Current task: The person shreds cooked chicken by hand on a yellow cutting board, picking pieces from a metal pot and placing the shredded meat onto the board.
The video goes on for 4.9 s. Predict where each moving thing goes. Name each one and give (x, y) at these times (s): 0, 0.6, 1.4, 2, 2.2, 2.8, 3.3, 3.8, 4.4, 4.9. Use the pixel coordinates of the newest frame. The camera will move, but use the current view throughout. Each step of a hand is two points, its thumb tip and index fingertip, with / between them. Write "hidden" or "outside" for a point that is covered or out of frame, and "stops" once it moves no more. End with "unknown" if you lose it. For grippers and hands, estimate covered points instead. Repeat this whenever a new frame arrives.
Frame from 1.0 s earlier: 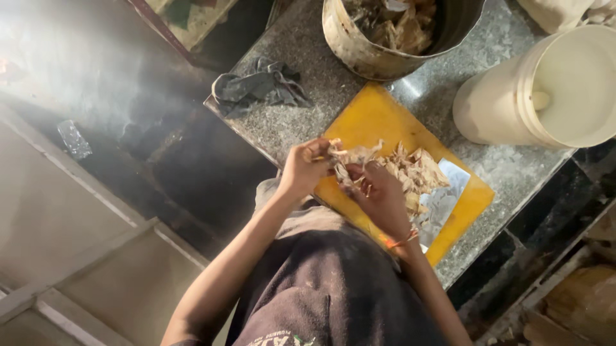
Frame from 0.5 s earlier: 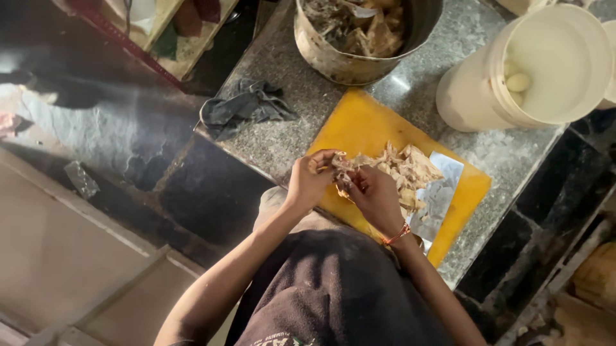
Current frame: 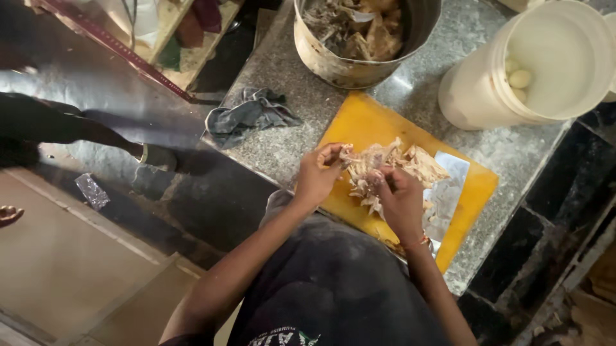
bony piece of cooked chicken: (360, 163) (349, 147) (363, 181) (354, 180) (350, 174) (355, 164) (358, 187) (360, 164) (355, 146) (359, 160)
left hand: (346, 159)/(349, 150) (333, 151)/(338, 140) (355, 176)/(379, 164) (354, 173)/(378, 164) (350, 158)/(365, 143) (349, 160)/(364, 151) (362, 182)/(394, 183) (363, 153)/(371, 147) (346, 132)/(351, 115) (363, 153)/(372, 140)
right hand: (373, 175)/(373, 174) (384, 184)/(389, 172) (345, 193)/(349, 193) (346, 190)/(349, 193) (349, 186)/(346, 182) (349, 195)/(360, 167) (343, 186)/(356, 191) (359, 190)/(363, 184) (374, 177)/(378, 171) (356, 176)/(365, 174)

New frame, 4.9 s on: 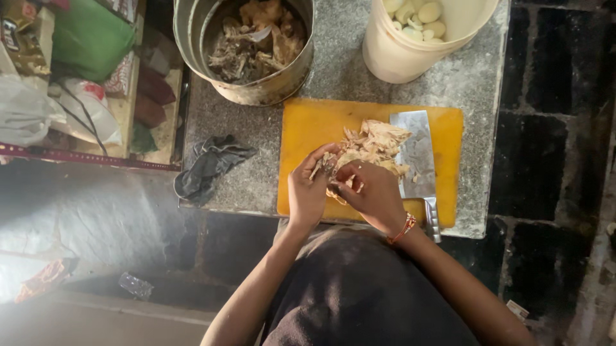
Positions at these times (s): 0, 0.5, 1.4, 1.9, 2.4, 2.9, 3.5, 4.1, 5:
bony piece of cooked chicken: (329, 171) (321, 171) (333, 181) (331, 176) (332, 171) (327, 179) (331, 185) (327, 179) (226, 24)
left hand: (330, 164)/(333, 148) (321, 161)/(323, 147) (336, 170)/(342, 157) (321, 164)/(326, 150) (335, 168)/(339, 154) (325, 176)/(325, 163) (334, 187)/(338, 178) (326, 177)/(328, 162) (210, 7)/outside
right hand: (332, 186)/(341, 180) (334, 186)/(337, 187) (341, 189)/(348, 187) (351, 183)/(352, 173) (336, 180)/(343, 180) (334, 188)/(332, 186) (333, 194)/(325, 188) (343, 182)/(334, 185) (355, 173)/(354, 166)

